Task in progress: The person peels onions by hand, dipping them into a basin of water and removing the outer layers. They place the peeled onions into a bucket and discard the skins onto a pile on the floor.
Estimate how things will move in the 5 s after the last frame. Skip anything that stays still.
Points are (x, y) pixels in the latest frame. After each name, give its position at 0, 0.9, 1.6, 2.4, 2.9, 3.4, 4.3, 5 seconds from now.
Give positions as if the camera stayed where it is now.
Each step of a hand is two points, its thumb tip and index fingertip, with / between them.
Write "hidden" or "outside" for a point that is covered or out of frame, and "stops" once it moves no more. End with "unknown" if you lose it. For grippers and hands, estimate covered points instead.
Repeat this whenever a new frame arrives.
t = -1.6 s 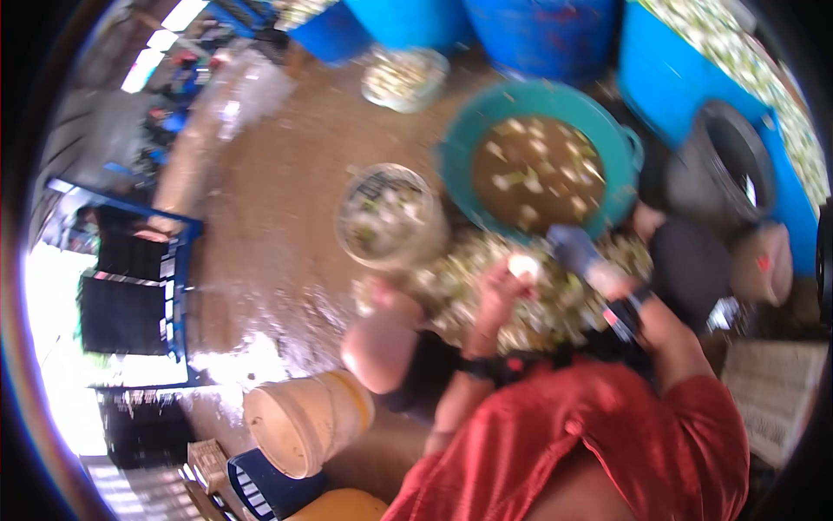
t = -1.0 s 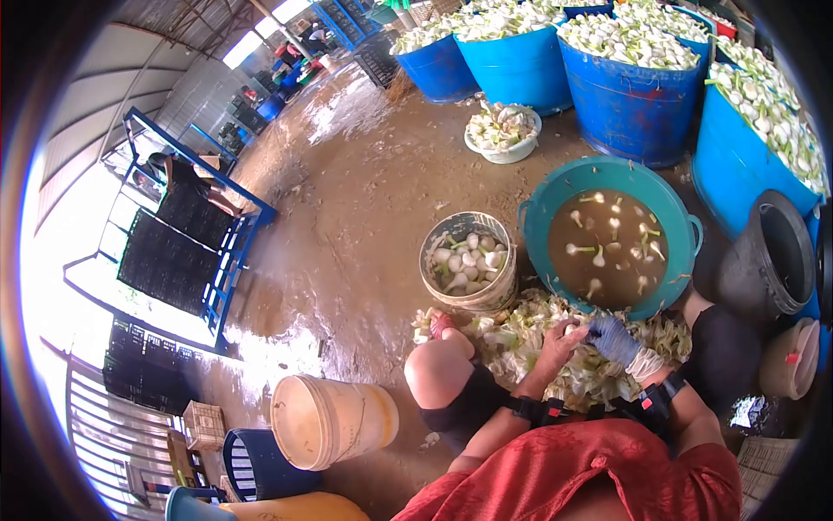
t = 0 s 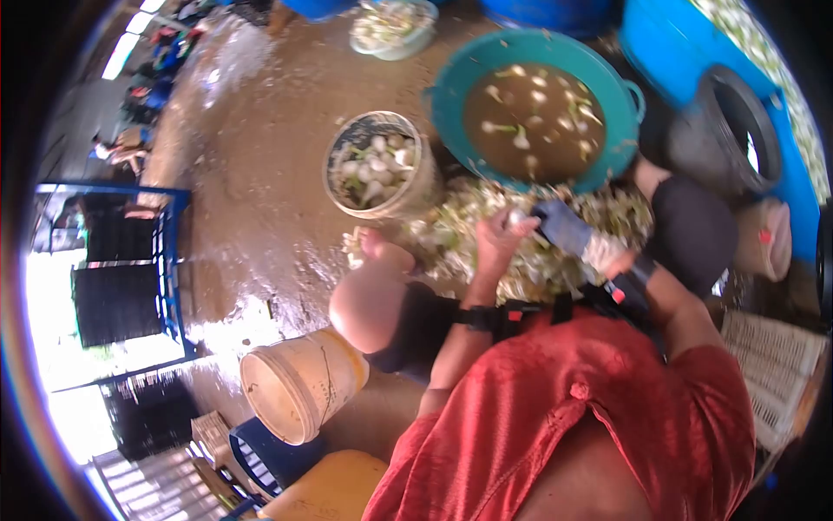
white onion with short stalk: (517, 219) (478, 213) hidden hidden hidden hidden hidden hidden
white onion with short stalk: (531, 163) (531, 163) (499, 154) (486, 198) (501, 211) (502, 201) (509, 216) (373, 175)
white onion with green stalk: (521, 139) (521, 139) (521, 139) (521, 139) (521, 139) (521, 139) (521, 139) (490, 134)
small dark knife: (536, 215) hidden hidden (506, 196) (522, 188) (525, 194) hidden hidden
left hand: (534, 221)/(525, 213) (455, 196)/(469, 196) (470, 188)/(476, 189) (492, 208)/(477, 191) (500, 218)/(494, 200) (489, 203)/(493, 187) (508, 209)/(512, 205) (448, 193)/(461, 192)
right hand: (530, 225)/(533, 224) (560, 234)/(559, 228) (505, 177)/(493, 157) (503, 196)/(501, 188) (520, 191)/(521, 189) (517, 206)/(512, 194) (527, 213)/(523, 201) (502, 146)/(493, 126)

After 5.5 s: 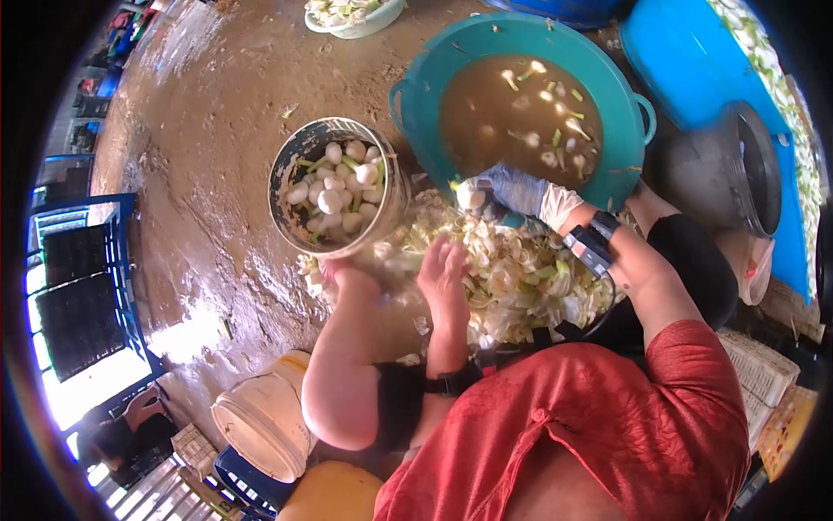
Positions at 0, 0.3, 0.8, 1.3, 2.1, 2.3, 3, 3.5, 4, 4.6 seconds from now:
white onion with green stalk: (470, 195) (474, 252) (491, 272) (497, 272) (508, 283) (501, 287) (504, 288) (457, 278) hidden hidden
white onion with green stalk: (531, 139) (531, 139) (531, 139) (531, 139) (531, 139) (531, 139) (531, 139) (531, 139) (496, 150) (474, 243)
small dark knife: hidden (500, 247) (511, 272) (518, 277) (534, 260) (529, 279) hidden hidden hidden hidden
left hand: (456, 245)/(445, 235) (477, 256)/(469, 236) (500, 282)/(489, 260) (505, 282)/(495, 259) (490, 287)/(509, 261) (500, 283)/(504, 260) (507, 284)/(511, 280) (426, 272)/(446, 260) (441, 246)/(448, 241) (470, 246)/(458, 228)
right hand: (471, 187)/(473, 204) (488, 242)/(497, 258) (513, 272)/(518, 268) (517, 279)/(519, 272) (534, 274)/(526, 262) (521, 293)/(516, 277) (520, 286)/(518, 271) (530, 273)/(528, 264) (501, 166)/(486, 147) (481, 236)/(465, 216)

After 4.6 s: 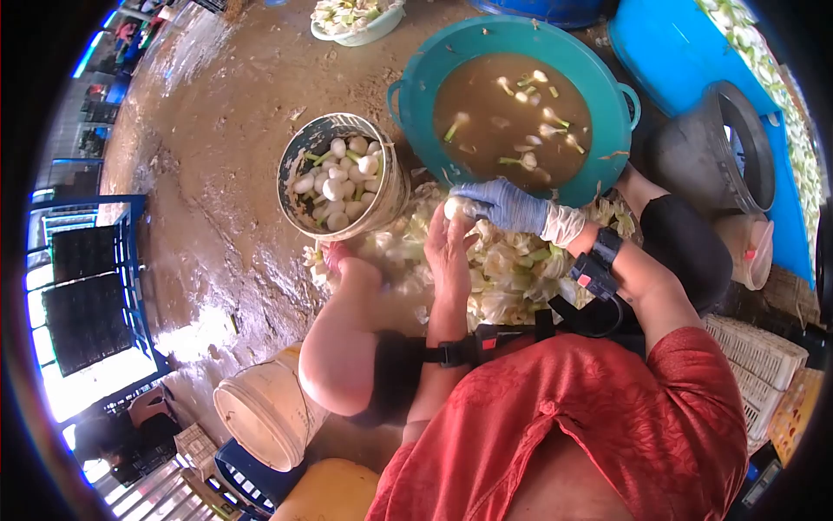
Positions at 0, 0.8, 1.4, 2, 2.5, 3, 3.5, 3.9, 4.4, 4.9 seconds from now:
white onion with green stalk: (458, 208) (528, 347) (529, 340) (542, 340) (508, 318) hidden hidden hidden hidden hidden
white onion with long green stalk: (527, 162) (527, 162) (527, 162) (527, 162) (534, 166) (540, 169) (487, 202) (480, 232) (493, 246) (493, 246)
small dark knife: hidden (500, 215) (505, 231) hidden hidden hidden hidden (502, 219) (510, 226) (505, 237)
left hand: (457, 217)/(448, 204) (480, 245)/(478, 226) (471, 238)/(481, 223) (493, 251)/(491, 230) (448, 242)/(464, 234) (445, 217)/(452, 213) (483, 221)/(464, 199) (481, 234)/(475, 214) (488, 246)/(487, 229) (493, 248)/(486, 229)
right hand: (469, 210)/(454, 192) (500, 217)/(503, 214) (497, 241)/(492, 226) (510, 248)/(502, 239) (529, 232)/(522, 209) (540, 176)/(535, 157) (492, 183)/(493, 211) (495, 223)/(493, 214) (511, 225)/(513, 222) (509, 237)/(512, 232)

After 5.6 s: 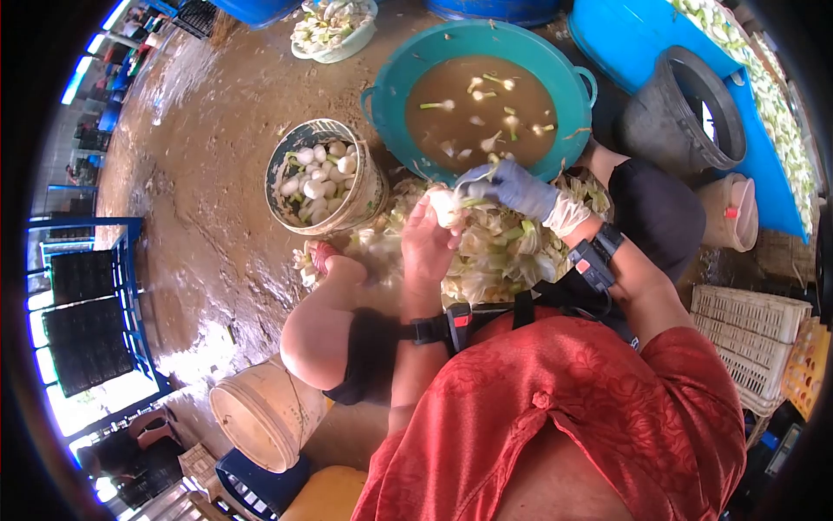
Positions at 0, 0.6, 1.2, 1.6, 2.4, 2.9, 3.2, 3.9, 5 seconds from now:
white onion with long green stalk: (445, 207) (455, 219) (437, 221) (442, 217) (376, 200) hidden hidden hidden hidden
large white onion with green stalk: (510, 122) (510, 122) (510, 122) (510, 122) (510, 122) (500, 130) (425, 151) (422, 200) (447, 216)
small dark knife: hidden hidden hidden (467, 210) hidden hidden hidden (446, 192) (471, 187)
left hand: (428, 205)/(438, 190) (469, 224)/(455, 204) (438, 232)/(438, 204) (458, 219)/(443, 201) (349, 209)/(377, 186) (404, 192)/(414, 190) (412, 187)/(416, 185) (434, 207)/(414, 188) (452, 221)/(437, 199)
right hand: (468, 194)/(458, 185) (468, 220)/(473, 215) (479, 221)/(475, 223) (466, 225)/(465, 220) (510, 235)/(500, 224) (491, 128)/(500, 124) (433, 169)/(419, 140) (441, 194)/(439, 186) (467, 187)/(467, 189)

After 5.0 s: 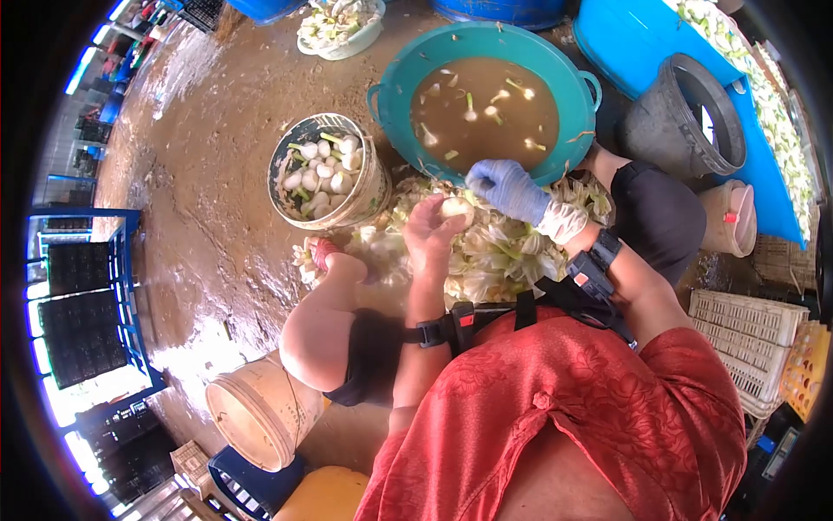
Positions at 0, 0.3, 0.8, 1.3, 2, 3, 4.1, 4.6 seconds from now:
large white onion with green stalk: (456, 211) (454, 215) (471, 218) (460, 203) (473, 219) (329, 161) hidden hidden
white onion with short stalk: (530, 143) (530, 143) (530, 143) (530, 143) (530, 143) (530, 143) (428, 189) (447, 201)
small dark knife: (479, 184) (470, 212) (477, 202) (485, 192) hidden hidden (449, 186) hidden
left hand: (460, 217)/(444, 195) (463, 225)/(448, 204) (471, 227)/(463, 202) (455, 210)/(451, 188) (478, 228)/(472, 205) (358, 201)/(381, 189) (430, 195)/(422, 187) (441, 207)/(438, 194)
right hand: (475, 183)/(475, 186) (473, 213)/(477, 206) (486, 187)/(488, 190) (476, 202)/(468, 190) (485, 210)/(483, 206) (484, 174)/(486, 169) (444, 186)/(444, 180) (468, 180)/(471, 176)

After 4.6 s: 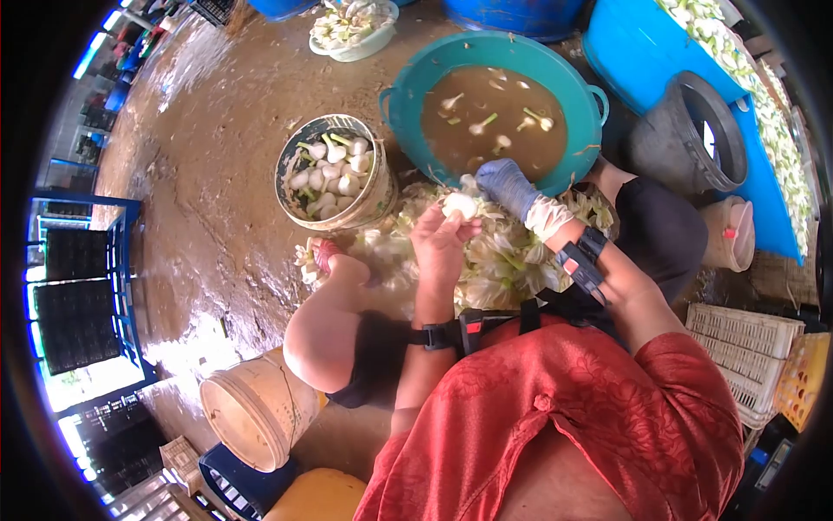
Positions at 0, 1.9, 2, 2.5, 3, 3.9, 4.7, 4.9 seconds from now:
white onion with short stalk: (458, 207) (476, 227) (476, 224) hidden hidden hidden hidden hidden
white onion with green stalk: (545, 124) (545, 124) (545, 124) (545, 124) (516, 151) (526, 224) (533, 216) (537, 217)
left hand: (454, 213)/(451, 200) (464, 216)/(474, 210) (461, 215)/(468, 207) (408, 202)/(425, 196) (458, 186)/(460, 189) (514, 219)/(505, 201) (512, 223)/(497, 202) (514, 224)/(504, 206)
right hand: (478, 188)/(481, 184) (501, 205)/(486, 200) (513, 189)/(498, 190) (523, 196)/(519, 188) (527, 185)/(525, 179) (518, 209)/(517, 199) (524, 210)/(524, 206) (525, 211)/(525, 206)

